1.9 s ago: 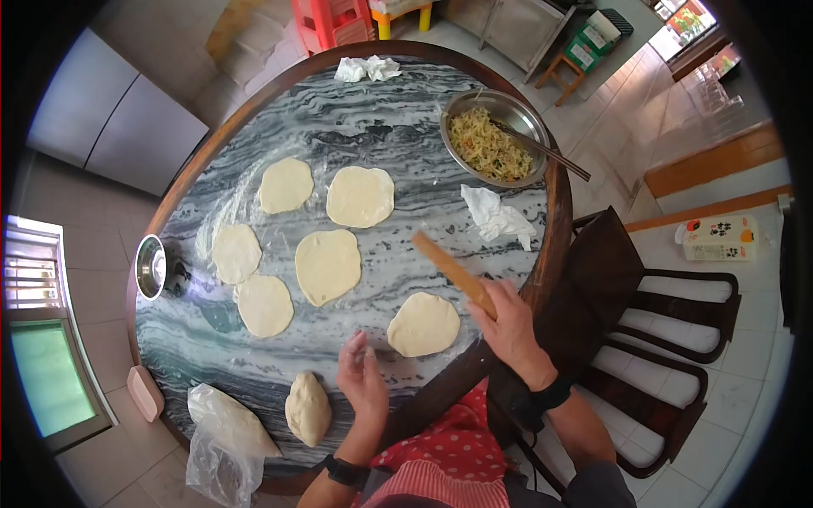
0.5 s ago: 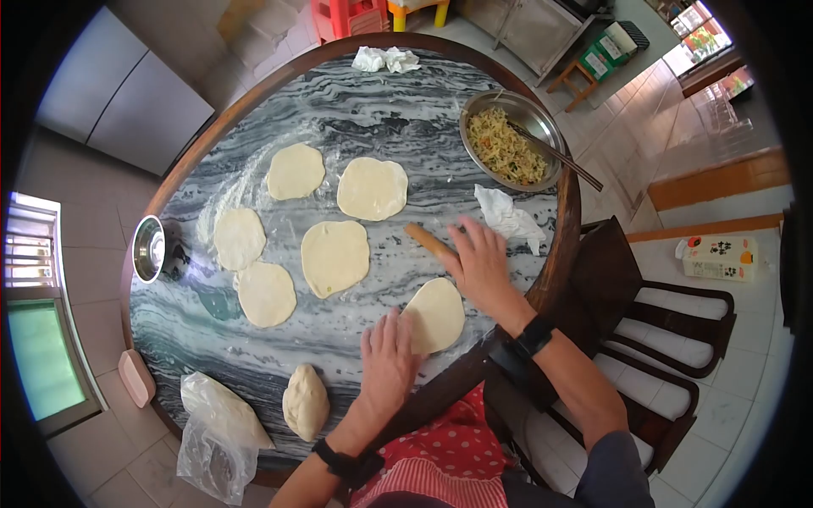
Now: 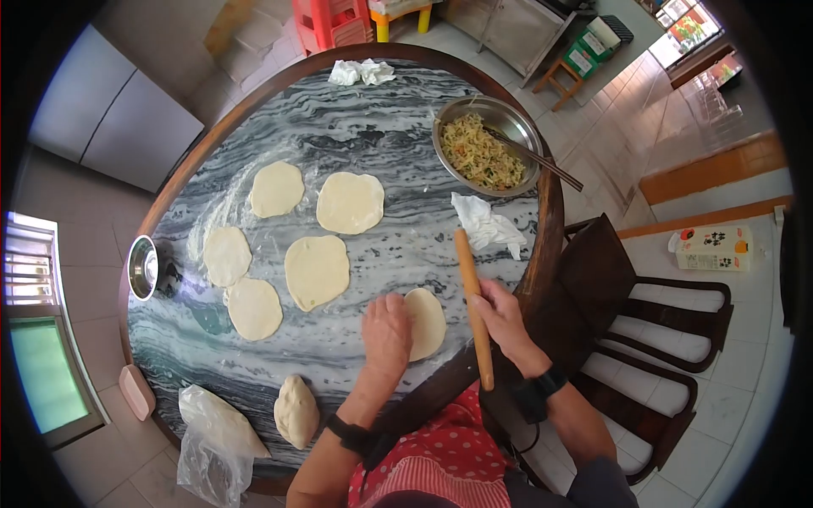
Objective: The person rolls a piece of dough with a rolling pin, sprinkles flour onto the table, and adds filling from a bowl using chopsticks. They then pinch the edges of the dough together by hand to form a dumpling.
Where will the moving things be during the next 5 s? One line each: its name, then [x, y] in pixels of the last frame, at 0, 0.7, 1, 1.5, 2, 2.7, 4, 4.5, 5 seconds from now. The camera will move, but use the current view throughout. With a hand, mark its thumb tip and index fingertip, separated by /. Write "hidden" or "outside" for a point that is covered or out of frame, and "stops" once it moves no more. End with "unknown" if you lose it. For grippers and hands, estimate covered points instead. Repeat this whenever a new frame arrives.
wooden rolling pin: [476, 309] [505, 334] [512, 325] [431, 338] [434, 315] [436, 296] [415, 349] [415, 359] [420, 340]
flat round dough wrapper: [419, 324] [440, 314] [429, 305] [396, 320] [398, 322] stops
left hand: [410, 318]/[400, 304] [424, 310]/[421, 304] [409, 326]/[401, 314] [405, 382]/[395, 346] [417, 396]/[396, 348] [419, 401]/[396, 349] [391, 397]/[366, 347] [388, 403]/[364, 358] [404, 378]/[380, 328]
right hand: [470, 298]/[470, 283] [493, 324]/[486, 320] [499, 317]/[492, 310] [415, 345]/[408, 319] [392, 283]/[398, 251] [418, 254]/[423, 227] [426, 368]/[414, 348] [432, 376]/[423, 356] [454, 365]/[448, 344]

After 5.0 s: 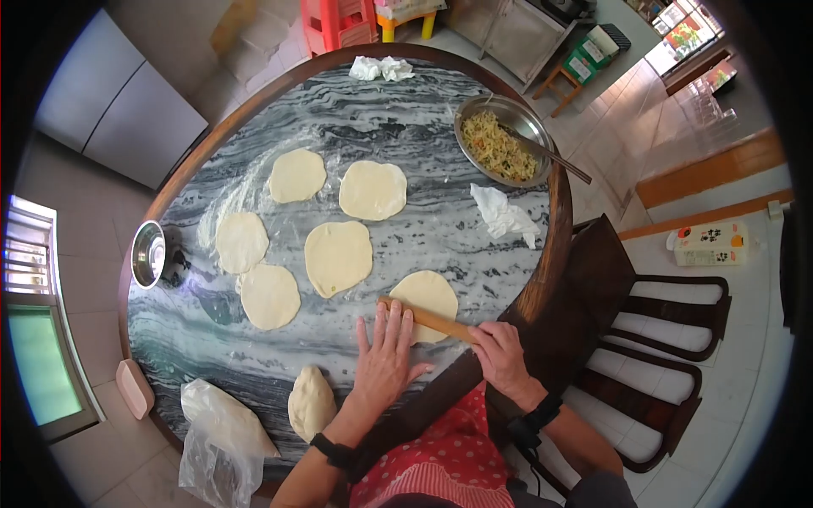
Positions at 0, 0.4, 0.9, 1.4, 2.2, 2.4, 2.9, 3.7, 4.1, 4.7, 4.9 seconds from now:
wooden rolling pin: [445, 325] [459, 305] [469, 282] [446, 332] [466, 298] [446, 306] [444, 289] [429, 281] [421, 275] [451, 210] [457, 214]
left hand: [428, 365]/[405, 312] [457, 332]/[427, 266] [500, 288]/[464, 222] [435, 378]/[399, 324] [450, 390]/[429, 338] [450, 393]/[429, 338] [452, 393]/[430, 339] [461, 385]/[425, 342] [462, 382]/[426, 341] [429, 374]/[398, 349] [406, 379]/[373, 358]
right hand: [477, 350]/[473, 328] [472, 317]/[471, 291] [478, 307]/[481, 277] [458, 351]/[453, 327] [448, 304]/[441, 281] [434, 320]/[414, 307] [430, 301]/[411, 288] [411, 316]/[385, 315] [403, 308]/[381, 297] [423, 202]/[431, 189] [429, 214]/[432, 200]

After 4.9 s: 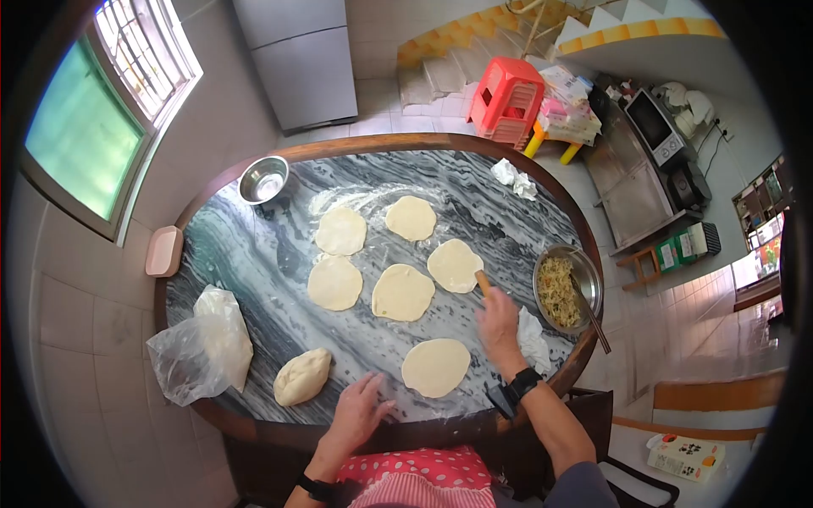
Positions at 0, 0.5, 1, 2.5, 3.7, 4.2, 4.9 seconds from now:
flat round dough wrapper: [436, 367] [431, 369] [391, 388] [153, 390] [156, 389] [232, 427] [231, 427]
left hand: [390, 405]/[379, 376] [397, 391]/[388, 365] [377, 367]/[409, 371] [128, 416]/[137, 391] [121, 400]/[136, 361] [179, 441]/[207, 399] [179, 437]/[202, 397]
right hand: [483, 308]/[491, 300] [454, 354]/[459, 343] [390, 413]/[383, 402] [222, 350]/[224, 348] [371, 361]/[371, 356] [461, 372]/[455, 367] [377, 387]/[370, 359]

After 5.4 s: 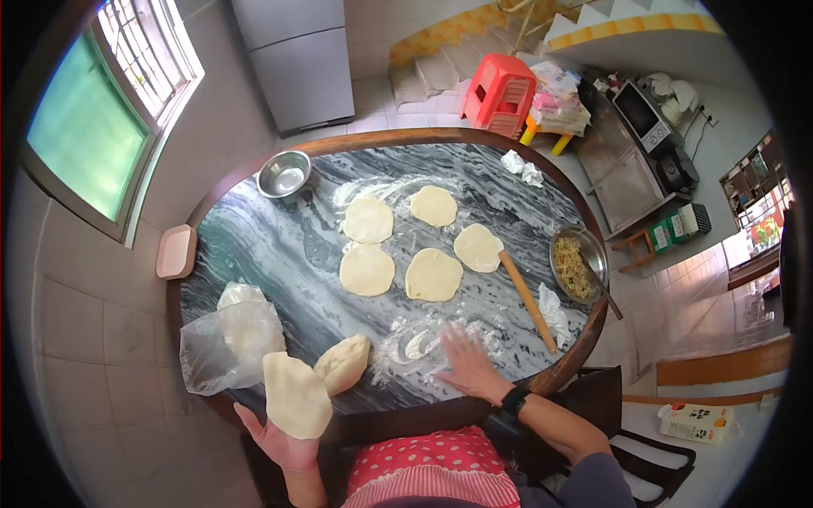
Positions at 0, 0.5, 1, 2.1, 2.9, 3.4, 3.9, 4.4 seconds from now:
flat round dough wrapper: [296, 396] [324, 371] [328, 369] [528, 333] [517, 349] [525, 345] [543, 326] [570, 313]
left hand: [236, 405]/[270, 361] [258, 374]/[302, 335] [256, 372]/[306, 334] [486, 334]/[517, 304] [482, 338]/[501, 319] [541, 332]/[527, 308] [522, 310]/[543, 294] [553, 301]/[559, 281]
right hand: [433, 378]/[439, 337] [431, 376]/[447, 337] [405, 379]/[412, 338] [517, 368]/[507, 348] [536, 336]/[519, 327] [549, 326]/[537, 318] [594, 302]/[590, 294] [621, 297]/[613, 283]

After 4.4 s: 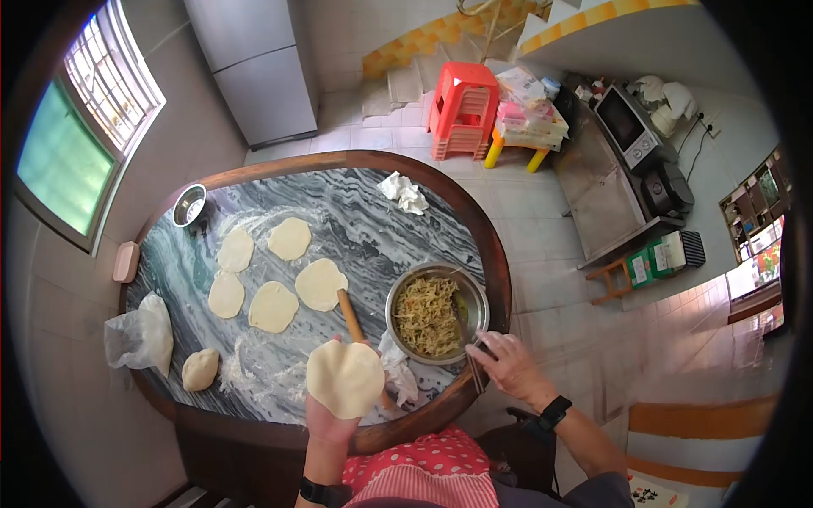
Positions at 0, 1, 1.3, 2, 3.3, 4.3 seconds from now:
flat round dough wrapper: [344, 378] [377, 372] [376, 374] [379, 377] [392, 359] [385, 345]
pair of dark chopsticks: [467, 348] [504, 316] [496, 321] [499, 324] [501, 318] [513, 318]
left hand: [318, 361]/[337, 339] [335, 365]/[361, 334] [329, 372]/[357, 337] [348, 367]/[361, 352] [350, 354]/[373, 334] [347, 342]/[367, 320]
right hand: [492, 364]/[471, 347] [511, 309]/[501, 311] [504, 307]/[491, 314] [500, 312]/[490, 322] [509, 309]/[505, 311] [532, 301]/[518, 315]

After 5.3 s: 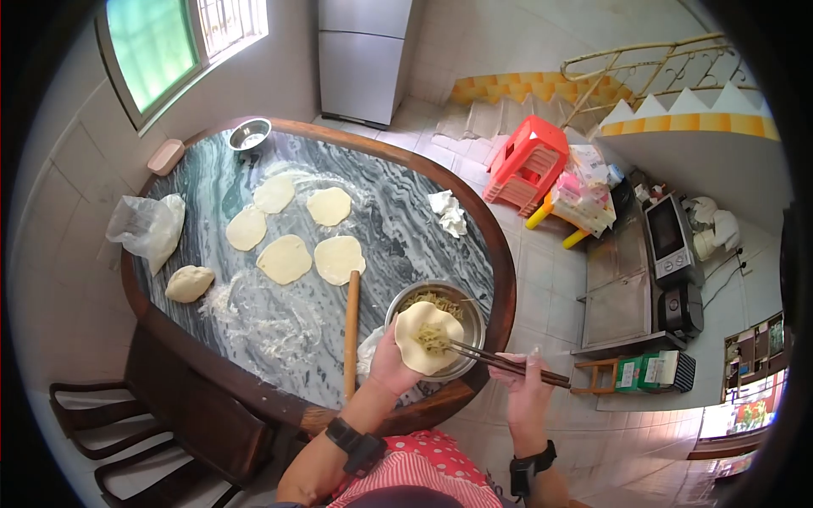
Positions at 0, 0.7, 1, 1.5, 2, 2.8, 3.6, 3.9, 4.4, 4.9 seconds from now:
flat round dough wrapper: [428, 338] [414, 333] [407, 332] [410, 331] [373, 338] [372, 347] [391, 351] [386, 349] [403, 342] [430, 334]
pair of dark chopsticks: [504, 363] [474, 374] [473, 370] [468, 374] [505, 366] [489, 363] [508, 359] [507, 354] [517, 345] [500, 361]
left hand: [402, 313]/[431, 307] [383, 311]/[414, 302] [381, 310]/[408, 300] [379, 307]/[408, 300] [347, 317]/[370, 308] [341, 326]/[368, 317] [361, 326]/[390, 321] [353, 325]/[385, 319] [373, 318]/[405, 313] [400, 307]/[433, 301]
right hand: [537, 350]/[510, 358] [473, 378]/[481, 372] [469, 379]/[484, 373] [461, 394]/[475, 388] [512, 362]/[511, 361] [502, 350]/[488, 357] [536, 348]/[518, 356] [535, 347]/[519, 353] [552, 340]/[534, 347] [534, 350]/[508, 356]

